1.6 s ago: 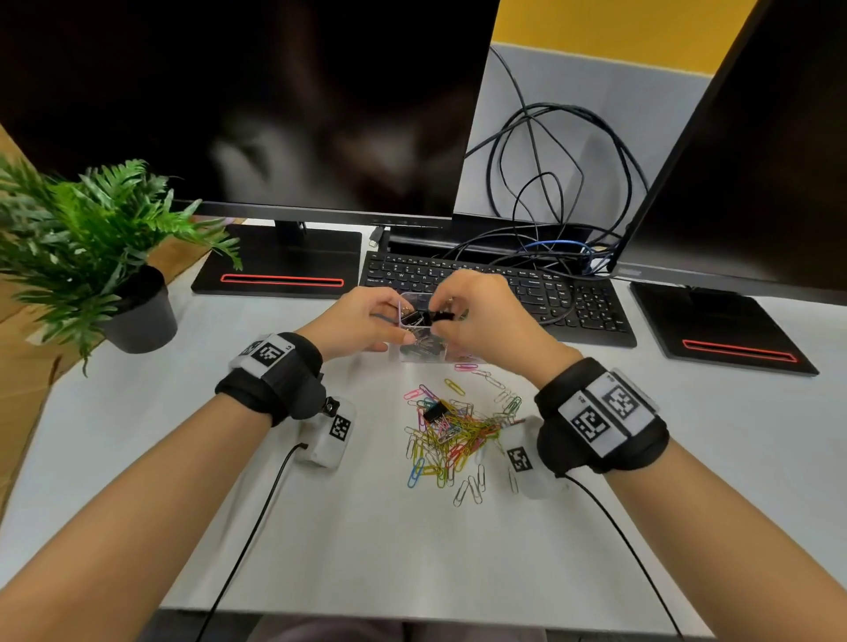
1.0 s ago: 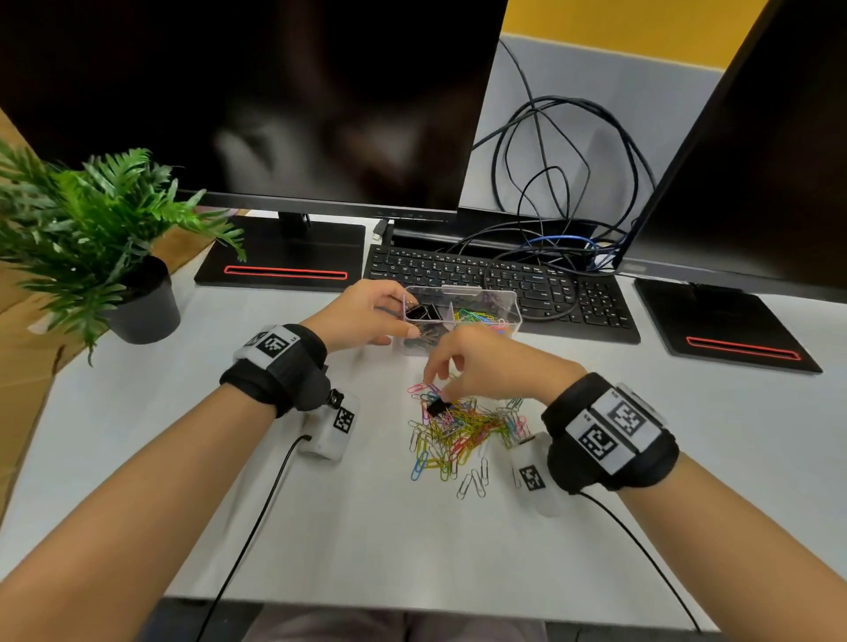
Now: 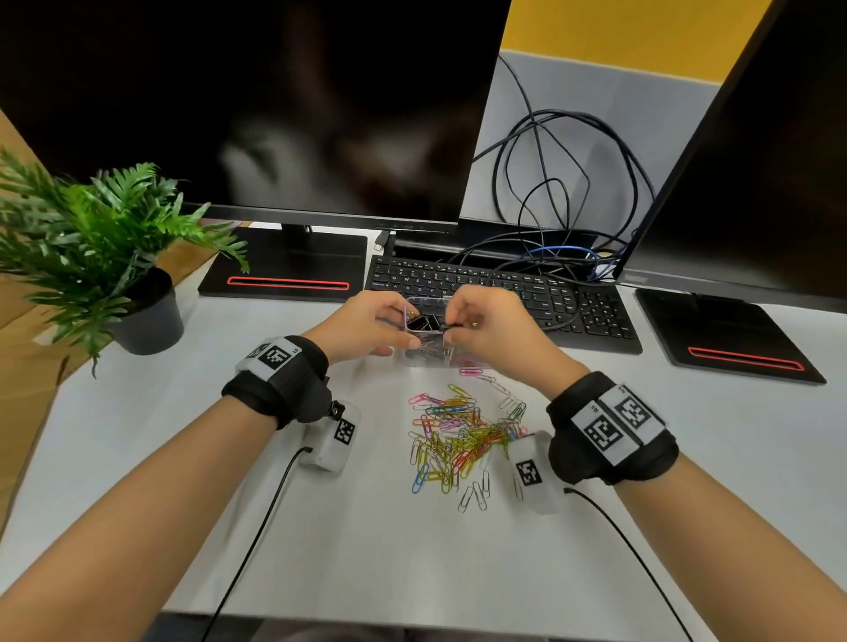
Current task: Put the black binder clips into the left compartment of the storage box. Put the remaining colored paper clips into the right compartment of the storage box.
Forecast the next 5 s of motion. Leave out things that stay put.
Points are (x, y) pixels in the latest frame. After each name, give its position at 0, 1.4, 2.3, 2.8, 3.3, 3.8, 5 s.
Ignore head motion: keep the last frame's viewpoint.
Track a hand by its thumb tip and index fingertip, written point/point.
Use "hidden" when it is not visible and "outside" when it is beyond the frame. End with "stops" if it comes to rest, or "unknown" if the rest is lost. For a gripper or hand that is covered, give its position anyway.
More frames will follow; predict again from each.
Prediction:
small bunch of colored paper clips: hidden (514, 434) (498, 410) (497, 407) hidden hidden hidden
right hand: (447, 337)/(450, 327) (532, 466)/(533, 443) (502, 426)/(495, 409) (509, 404)/(495, 406) (513, 311)/(501, 310) (495, 316)/(487, 319) (488, 418)/(515, 411)

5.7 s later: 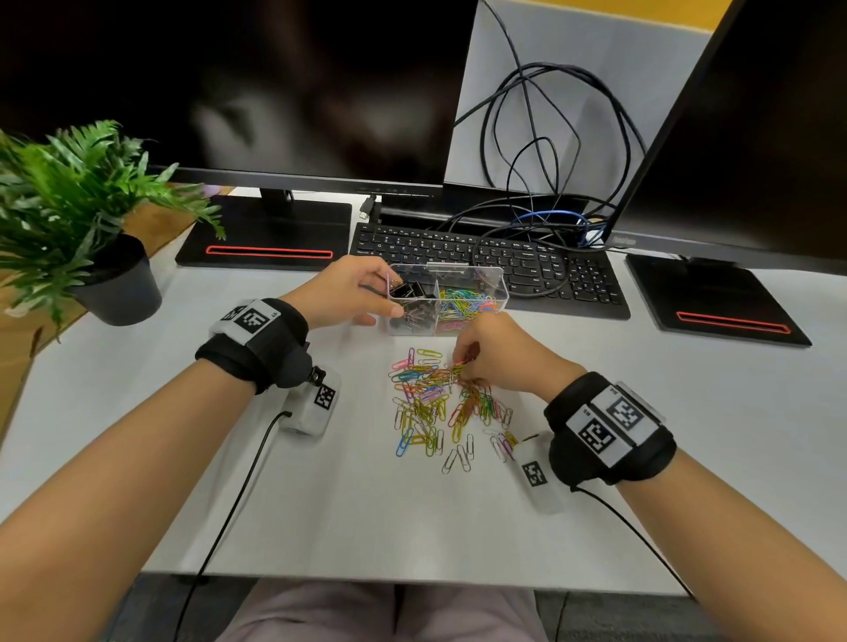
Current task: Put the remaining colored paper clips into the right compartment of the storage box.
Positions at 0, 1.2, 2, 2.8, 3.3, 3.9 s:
small bunch of colored paper clips: hidden hidden hidden (465, 391) (459, 385) (492, 342)
right hand: (462, 370)/(455, 362) (488, 310)/(488, 306) (445, 411)/(442, 379) (462, 398)/(479, 342) (466, 390)/(458, 375) (483, 331)/(478, 331)

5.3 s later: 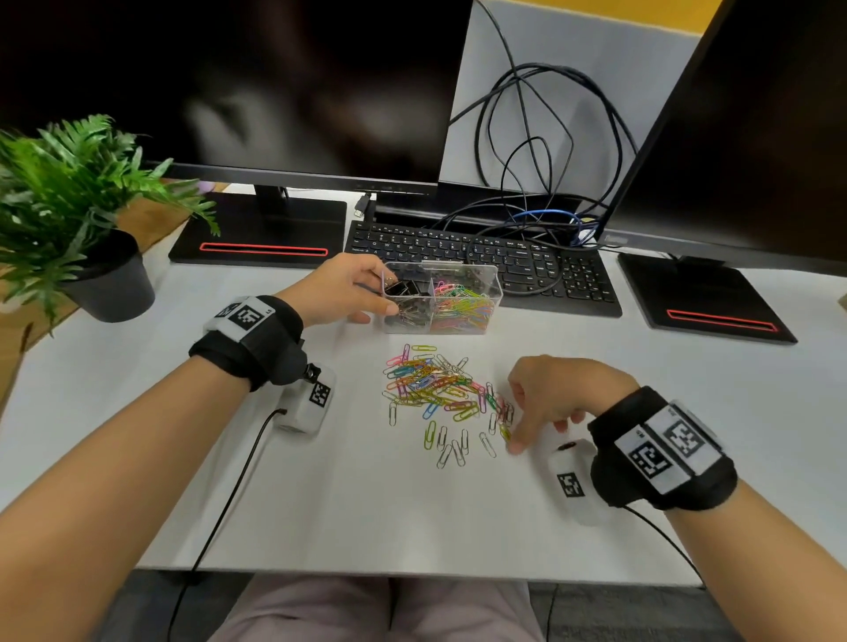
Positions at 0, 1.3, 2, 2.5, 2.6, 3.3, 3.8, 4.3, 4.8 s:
small bunch of colored paper clips: hidden (455, 366) (471, 285) (471, 281) hidden hidden hidden hidden hidden
small bunch of colored paper clips: hidden hidden hidden hidden hidden hidden (443, 378) (443, 382) (477, 350)
right hand: (517, 457)/(531, 413) (467, 378)/(461, 370) (474, 275)/(474, 270) (473, 266)/(470, 264) (481, 263)/(476, 261) (434, 410)/(410, 392) (437, 412)/(449, 376) (451, 378)/(444, 374) (473, 339)/(468, 334)

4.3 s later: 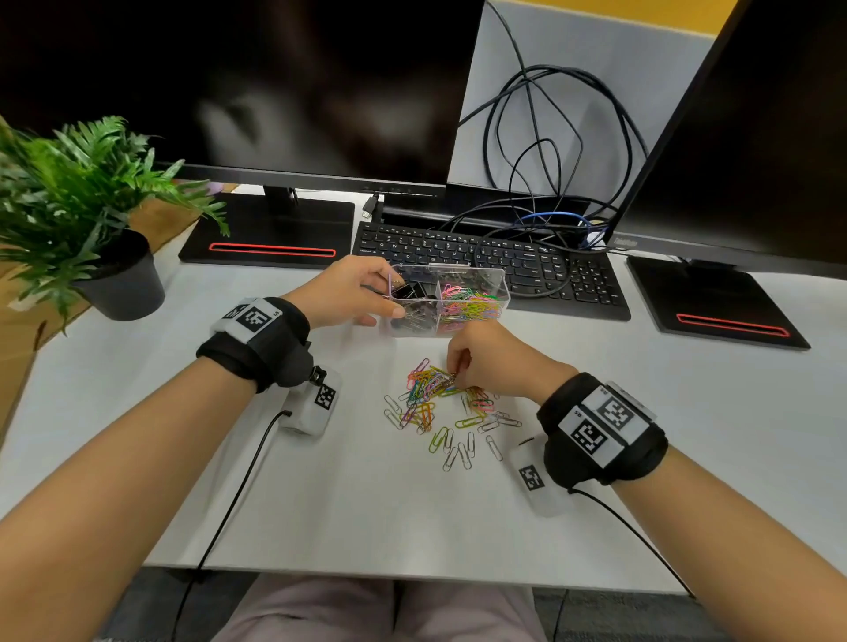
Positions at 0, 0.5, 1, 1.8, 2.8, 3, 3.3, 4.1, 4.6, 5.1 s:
small bunch of colored paper clips: (450, 384) (484, 353) (481, 280) hidden hidden hidden hidden hidden hidden hidden
small bunch of colored paper clips: hidden hidden hidden hidden (457, 378) (456, 384) (440, 382) (478, 304) hidden hidden
right hand: (458, 380)/(451, 376) (480, 341)/(475, 336) (485, 272)/(488, 264) (499, 410)/(499, 388) (446, 399)/(476, 366) (442, 426)/(449, 360) (445, 395)/(436, 372) (485, 315)/(487, 314) (480, 280)/(478, 267) (480, 415)/(497, 393)

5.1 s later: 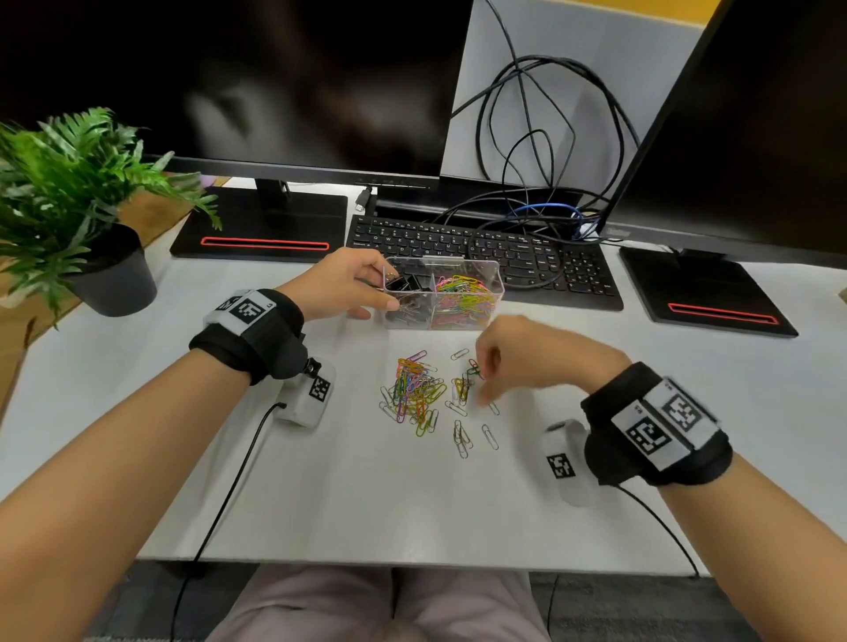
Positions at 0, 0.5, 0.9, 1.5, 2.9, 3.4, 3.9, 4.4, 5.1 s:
small bunch of colored paper clips: hidden hidden hidden (445, 373) (456, 377) (476, 313) hidden hidden hidden
small bunch of colored paper clips: hidden hidden hidden hidden hidden hidden hidden (419, 364) (438, 367)
left hand: (397, 305)/(397, 282) (399, 304)/(397, 284) (399, 305)/(396, 283) (397, 306)/(396, 284) (398, 305)/(395, 283) (398, 302)/(399, 280) (385, 334)/(366, 310) (419, 390)/(436, 348) (433, 369)/(434, 363)
right hand: (476, 404)/(492, 383) (444, 392)/(461, 370) (409, 416)/(386, 409) (434, 405)/(434, 351) (464, 387)/(458, 374) (477, 319)/(474, 320) (479, 273)/(481, 261) (505, 364)/(509, 340) (490, 415)/(478, 387)

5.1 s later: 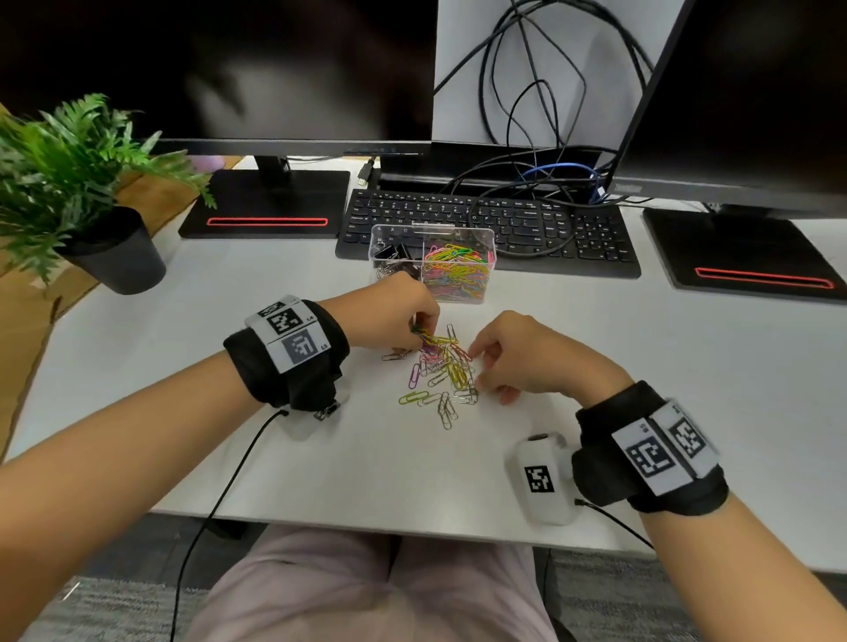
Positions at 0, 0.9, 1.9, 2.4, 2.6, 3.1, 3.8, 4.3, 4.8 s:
small bunch of colored paper clips: (429, 339) (472, 226) hidden hidden hidden hidden hidden hidden hidden
small bunch of colored paper clips: hidden hidden hidden (435, 347) (425, 350) (424, 351) (439, 345) (450, 283) (466, 250)
left hand: (423, 340)/(425, 335) (465, 234)/(462, 225) (436, 375)/(473, 321) (428, 370)/(446, 334) (414, 382)/(437, 327) (417, 398)/(438, 326) (430, 358)/(433, 345) (447, 292)/(448, 282) (462, 245)/(462, 237)
right hand: (478, 386)/(469, 358) (471, 367)/(462, 333) (469, 369)/(461, 333) (470, 385)/(461, 364) (473, 421)/(456, 415) (475, 385)/(475, 364) (478, 389)/(453, 349) stops

